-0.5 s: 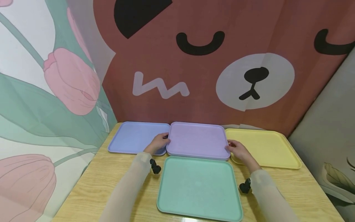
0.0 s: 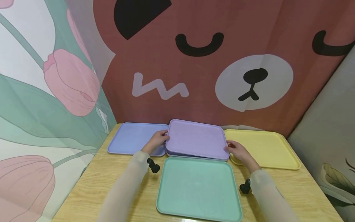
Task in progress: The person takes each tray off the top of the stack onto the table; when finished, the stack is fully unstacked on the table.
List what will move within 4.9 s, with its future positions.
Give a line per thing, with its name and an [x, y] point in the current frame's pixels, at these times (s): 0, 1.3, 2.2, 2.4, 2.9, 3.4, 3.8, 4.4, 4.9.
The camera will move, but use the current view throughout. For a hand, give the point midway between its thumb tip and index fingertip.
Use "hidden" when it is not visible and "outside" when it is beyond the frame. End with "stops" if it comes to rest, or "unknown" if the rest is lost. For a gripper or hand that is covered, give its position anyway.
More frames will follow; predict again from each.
purple plastic tray: [197, 138] [169, 142] [149, 150] [144, 153] [134, 158] [127, 163] [123, 168] [121, 174] [120, 178]
left hand: [170, 134] [142, 136] [122, 142] [116, 144] [104, 151] [97, 157] [92, 161] [89, 168] [89, 172]

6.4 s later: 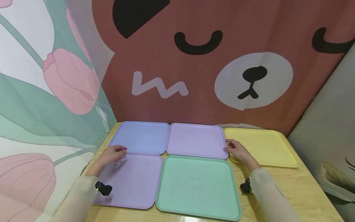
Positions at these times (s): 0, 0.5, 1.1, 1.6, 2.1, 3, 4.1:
left hand: [127, 152] [147, 144] [162, 141] [168, 140] stops
right hand: [226, 144] [226, 144] [226, 144] [226, 144] [226, 144] [227, 144] [227, 136]

